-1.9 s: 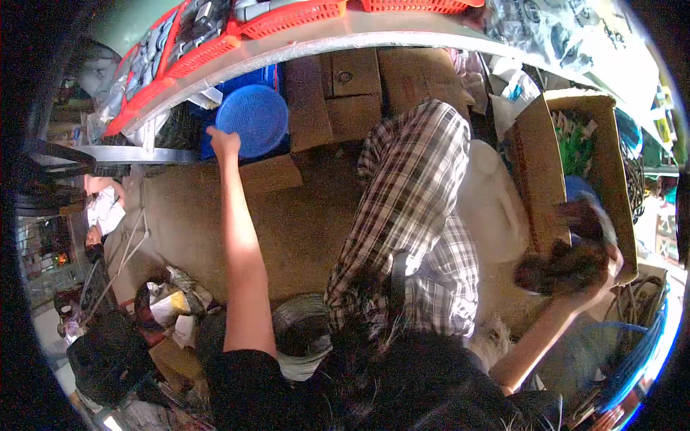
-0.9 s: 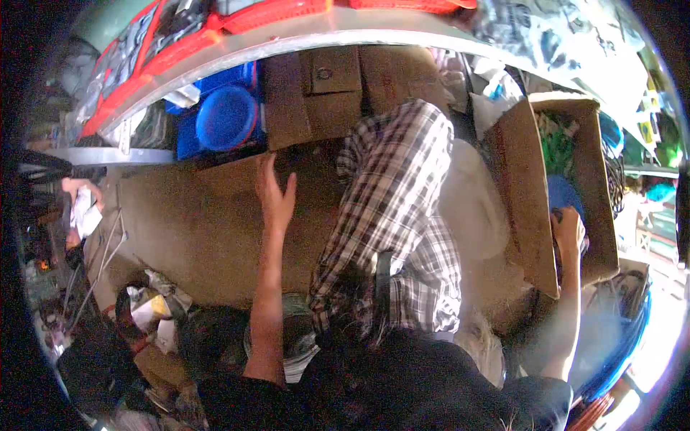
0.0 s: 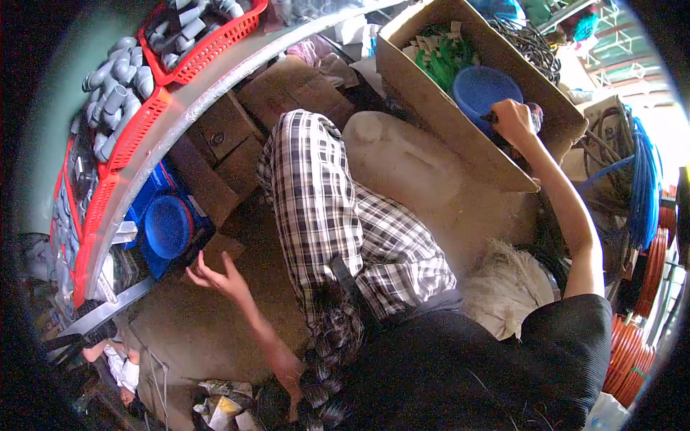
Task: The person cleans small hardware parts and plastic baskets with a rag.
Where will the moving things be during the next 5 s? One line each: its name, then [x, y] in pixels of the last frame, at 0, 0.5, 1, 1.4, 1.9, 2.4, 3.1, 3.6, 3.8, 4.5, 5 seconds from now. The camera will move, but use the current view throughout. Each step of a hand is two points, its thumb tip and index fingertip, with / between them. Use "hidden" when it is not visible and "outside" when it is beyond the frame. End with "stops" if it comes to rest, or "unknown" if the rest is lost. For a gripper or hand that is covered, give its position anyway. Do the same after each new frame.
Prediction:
dark patterned rag: [528, 116] [443, 195] [388, 174] [284, 208] [302, 211] [387, 137] [321, 189] [311, 274] [422, 175] [499, 147] [443, 172]
blue plastic basket: [485, 97] [205, 203] [280, 193] [293, 181] [269, 175] [289, 173] [278, 212] [192, 225] [168, 229] stops
blue plastic basket: hidden [478, 110] [478, 110] [478, 110] [478, 110] [478, 110] [478, 110] [478, 110] [478, 110] [486, 98] [355, 113]
left hand: [221, 252]/[198, 253] [239, 267]/[232, 189] [256, 242]/[251, 207] [244, 232]/[250, 192] [233, 237]/[226, 201] [269, 226]/[253, 208] [285, 223]/[280, 195] [199, 246]/[193, 251] [176, 252]/[166, 265] [192, 221]/[175, 218] [255, 215]/[245, 147]
right hand: [498, 122]/[499, 116] [438, 183]/[442, 161] [438, 138]/[376, 118] [302, 229]/[284, 189] [333, 205]/[322, 174] [387, 137]/[399, 110] [310, 216]/[316, 185] [319, 257]/[300, 234] [444, 130]/[434, 119] [493, 112]/[504, 106] [434, 170]/[426, 145]

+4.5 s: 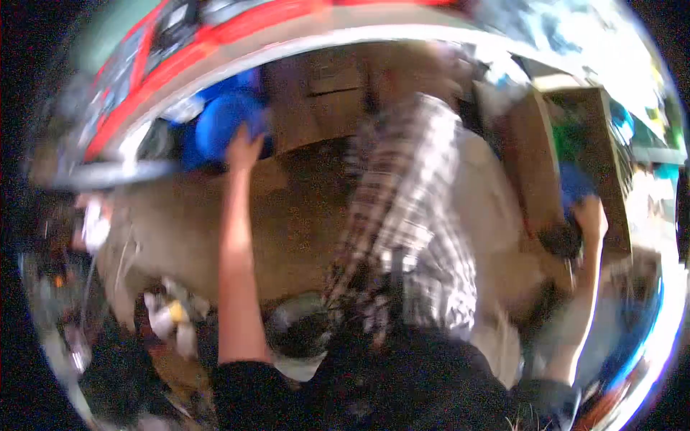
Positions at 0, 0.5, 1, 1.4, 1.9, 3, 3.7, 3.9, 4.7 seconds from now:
dark patterned rag: [563, 235] [543, 241] [468, 203] [411, 189] [371, 216] [425, 223] [419, 156] [430, 177] [373, 237]
blue plastic basket: [575, 189] [510, 149] [422, 153] [423, 193] [450, 199] [394, 139] [402, 239] [323, 177] [291, 144]
left hand: [259, 133]/[242, 121] [431, 196]/[412, 110] [384, 188]/[372, 150] [387, 230]/[362, 166] [366, 229]/[381, 193] [343, 168]/[330, 149] [397, 213]/[388, 167] [381, 190]/[372, 153] [290, 157]/[282, 153]
right hand: [575, 205]/[585, 205] [536, 234]/[547, 214] [496, 212]/[527, 171] [432, 176]/[437, 153] [395, 234]/[418, 190] [435, 240]/[434, 206] [446, 261]/[468, 208] [373, 201]/[396, 157] [395, 248]/[389, 190]

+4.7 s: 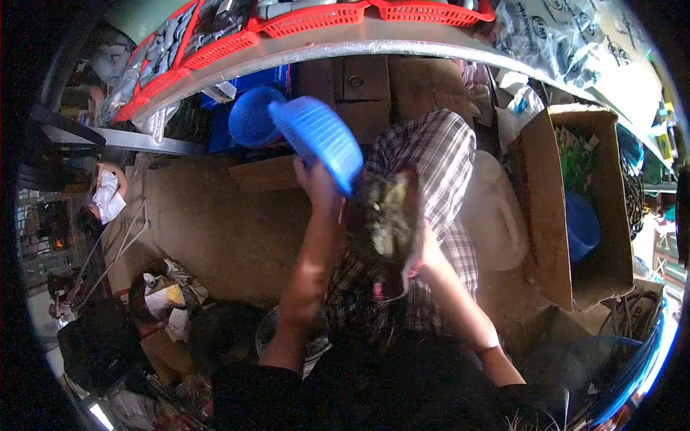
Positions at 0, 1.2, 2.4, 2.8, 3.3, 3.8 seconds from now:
dark patterned rag: [386, 228] hidden [568, 286] [619, 258] [499, 199] [574, 219]
blue plastic basket: [318, 142] [257, 116] stops
blue plastic basket: [581, 226] [581, 226] [568, 217] [532, 204] [508, 213] [428, 160]
left hand: [317, 150]/[309, 147] [289, 120]/[278, 107] [566, 228]/[559, 182] [519, 190]/[510, 169] [494, 225]/[465, 169] [410, 167]/[389, 145]
right hand: [405, 240]/[405, 187] [574, 246]/[583, 233] [561, 280]/[577, 262] [617, 267]/[626, 257] [479, 206]/[494, 200] [542, 233]/[561, 223]

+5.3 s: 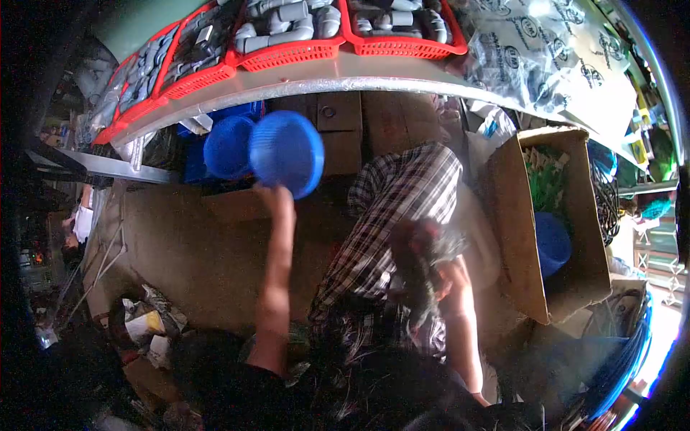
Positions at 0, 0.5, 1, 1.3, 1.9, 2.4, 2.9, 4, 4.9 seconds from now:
dark patterned rag: [424, 259] [584, 281] [555, 248] [563, 244] [384, 298] [388, 233] [415, 219] [387, 248] [373, 188]
blue plastic basket: [287, 154] [232, 145] [234, 147] [234, 147] [234, 147] [234, 147] [234, 147] [234, 147] hidden
blue plastic basket: [551, 242] [551, 242] [551, 242] [551, 234] [410, 276] [415, 221] [438, 211] [338, 179] [228, 148]
left hand: [273, 176]/[263, 174] [245, 158]/[222, 151] [278, 165]/[268, 146] [299, 176]/[290, 153] [377, 226]/[388, 176] [375, 209]/[374, 190] [385, 225]/[377, 196] [340, 201]/[352, 186] [338, 208]/[354, 185]
right hand: [444, 260]/[446, 245] [571, 267]/[579, 259] [545, 262]/[553, 255] [557, 260]/[567, 251] [382, 306]/[383, 291] [381, 255]/[394, 223] [413, 239]/[423, 216] [387, 260]/[387, 235] [376, 232]/[377, 183]

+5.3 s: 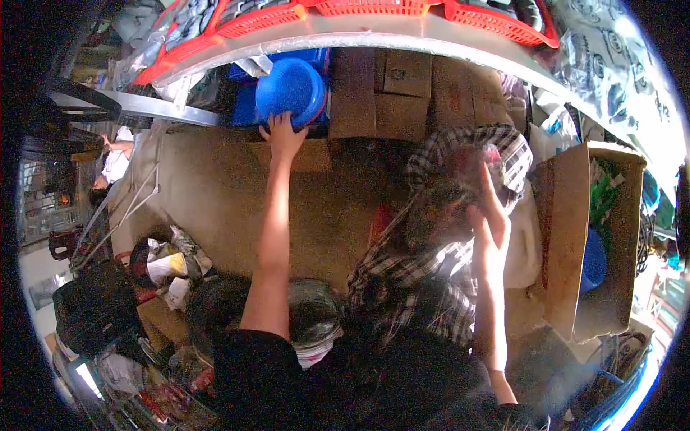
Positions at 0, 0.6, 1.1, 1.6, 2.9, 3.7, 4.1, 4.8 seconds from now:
dark patterned rag: [447, 210] [310, 137] [272, 83] [240, 105] [251, 162] [280, 71] [241, 129] [271, 113]
left hand: [307, 127]/[286, 108] [296, 149]/[303, 140] [237, 77]/[251, 59] [231, 102]/[231, 89] [241, 161]/[250, 158] [245, 73]/[258, 61] [213, 127]/[221, 115] [260, 96]/[264, 91]
right hand: [474, 210]/[487, 164] [463, 187]/[515, 147] [481, 212]/[490, 176] [476, 213]/[476, 181] [474, 215]/[470, 195] stops

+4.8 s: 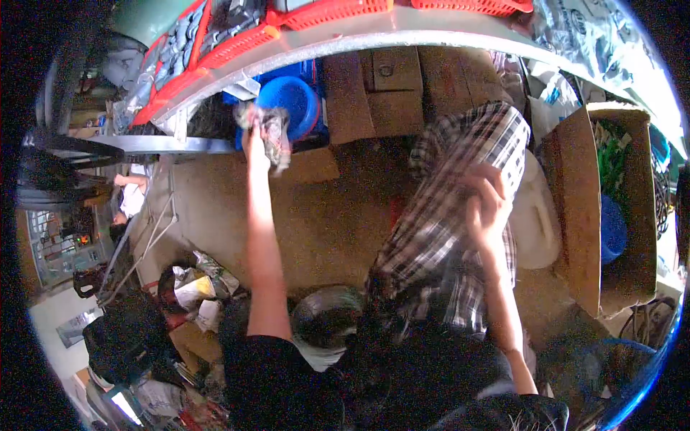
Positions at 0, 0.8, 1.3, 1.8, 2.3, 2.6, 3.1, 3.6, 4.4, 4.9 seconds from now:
dark patterned rag: [267, 131] [246, 142] [380, 190] [391, 180] [385, 187] [380, 185] [383, 185] [384, 179] [244, 131] [229, 101]
blue plastic basket: [289, 107] [289, 107] [289, 107] [269, 124] [234, 137] [248, 129] [291, 108] stops
left hand: [253, 117]/[257, 112] [220, 140]/[232, 121] [332, 162]/[341, 151] [258, 143]/[249, 141] [236, 162]/[215, 146] [240, 150]/[223, 136] [285, 115]/[290, 113] [379, 200]/[379, 170] [221, 128]/[233, 111] [253, 95]/[242, 89]
right hand: [477, 198]/[467, 180] [477, 196]/[469, 180] [390, 208]/[388, 169] [400, 199]/[400, 169] [399, 204]/[394, 173] [398, 203]/[396, 170] [398, 203]/[396, 168] [387, 193]/[398, 161] [397, 198]/[386, 183] [402, 210]/[384, 190]

